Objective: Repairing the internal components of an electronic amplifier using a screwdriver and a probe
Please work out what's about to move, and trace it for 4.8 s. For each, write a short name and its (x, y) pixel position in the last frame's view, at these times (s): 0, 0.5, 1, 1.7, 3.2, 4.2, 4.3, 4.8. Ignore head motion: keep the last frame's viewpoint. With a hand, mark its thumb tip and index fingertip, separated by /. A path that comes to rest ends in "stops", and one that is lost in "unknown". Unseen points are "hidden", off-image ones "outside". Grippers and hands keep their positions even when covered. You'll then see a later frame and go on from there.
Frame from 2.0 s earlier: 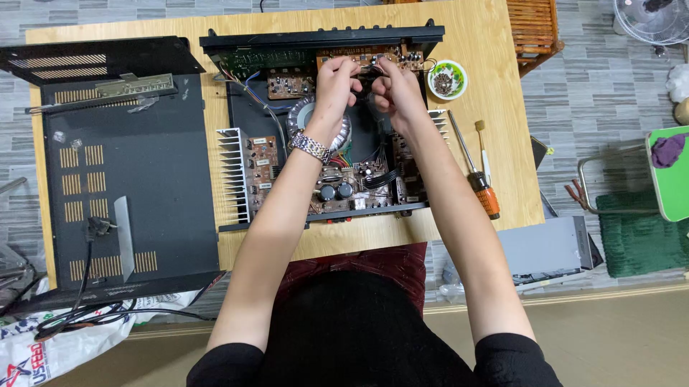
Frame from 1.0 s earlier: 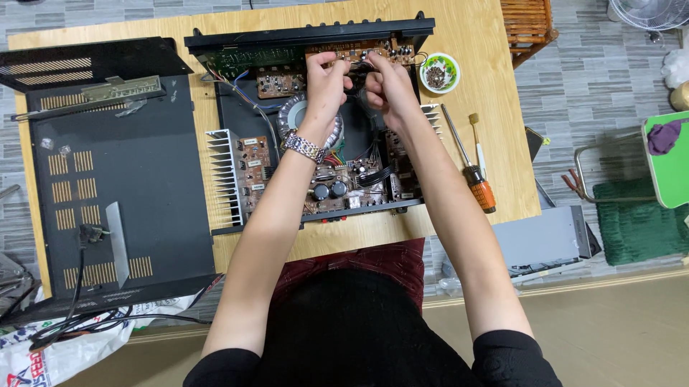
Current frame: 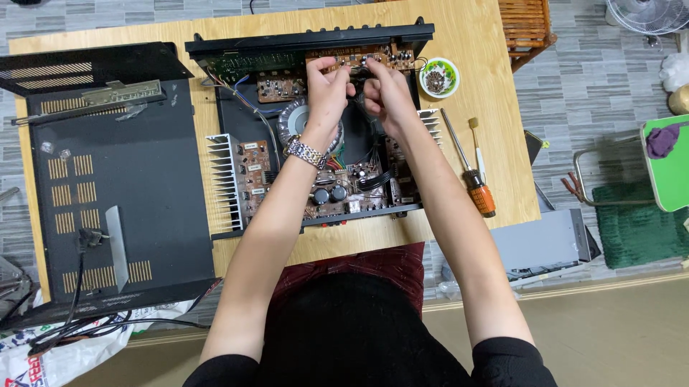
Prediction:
left hand: (346, 71)/(335, 63) (346, 67)/(335, 63) (343, 77)/(333, 65) (342, 80)/(333, 66) (381, 98)/(389, 83) (401, 121)/(404, 124) stops
right hand: (367, 57)/(379, 78) (370, 55)/(370, 70) (371, 56)/(375, 74) (371, 55)/(368, 70) (454, 33)/(450, 37) (407, 63)/(420, 63) stops

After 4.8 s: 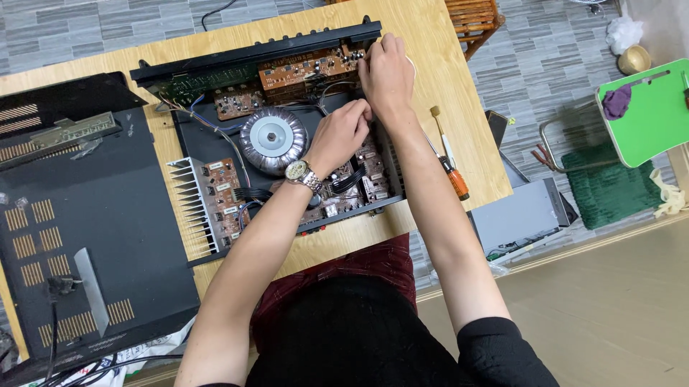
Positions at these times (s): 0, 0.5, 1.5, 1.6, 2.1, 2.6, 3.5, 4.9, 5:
left hand: (361, 119)/(365, 121) (360, 119)/(364, 120) (365, 119)/(367, 121) (364, 119)/(367, 121) (363, 119)/(367, 121) (363, 118)/(368, 119) (310, 90)/(299, 85) (300, 91)/(295, 81) (301, 90)/(296, 81)
right hand: (361, 59)/(372, 62) (360, 58)/(370, 61) (371, 59)/(375, 60) (369, 59)/(375, 61) (363, 63)/(375, 63) (373, 59)/(376, 62) (328, 84)/(329, 87) stops

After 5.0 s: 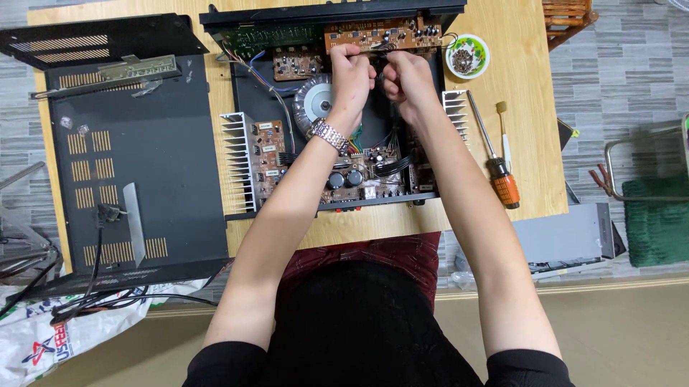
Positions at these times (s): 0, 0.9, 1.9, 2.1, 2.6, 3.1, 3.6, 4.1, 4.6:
left hand: (361, 61)/(357, 51) (363, 73)/(358, 54) stops

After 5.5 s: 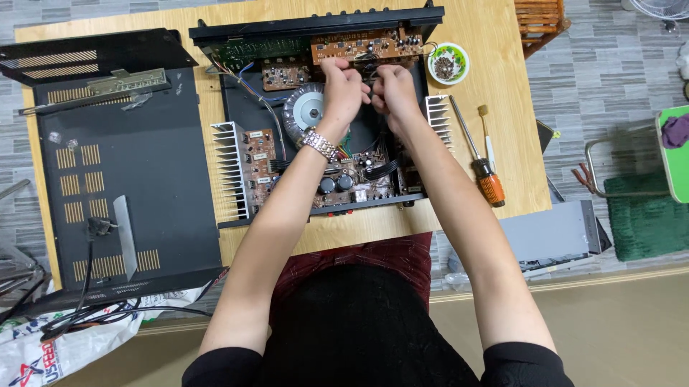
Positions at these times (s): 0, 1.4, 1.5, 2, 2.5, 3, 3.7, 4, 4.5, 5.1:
right hand: (382, 68)/(380, 70) (369, 73)/(375, 83) (369, 72)/(375, 83) (371, 71)/(381, 81) (372, 70)/(386, 82) (373, 77)/(380, 82) (372, 75)/(380, 82) (370, 74)/(380, 82) (371, 69)/(384, 81) (369, 68)/(375, 83)

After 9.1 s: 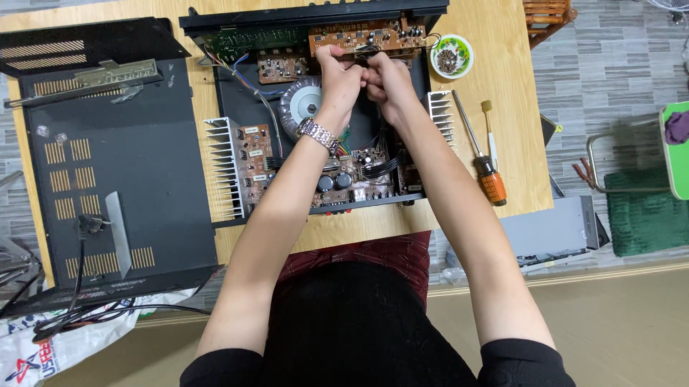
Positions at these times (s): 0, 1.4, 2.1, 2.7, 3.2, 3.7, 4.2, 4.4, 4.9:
left hand: (356, 72)/(342, 54) (355, 73)/(343, 52) (355, 73)/(343, 52) (355, 74)/(342, 54) (356, 72)/(345, 56) (357, 71)/(351, 63) (367, 76)/(363, 68) (367, 79)/(354, 66) (363, 69)/(364, 71)
right hand: (370, 62)/(377, 72) (372, 64)/(382, 73) (369, 62)/(383, 75) (368, 62)/(380, 77) (370, 62)/(379, 77) (407, 76)/(394, 68) (502, 153)/(514, 148) (491, 149)/(502, 149) (490, 147)/(501, 152)

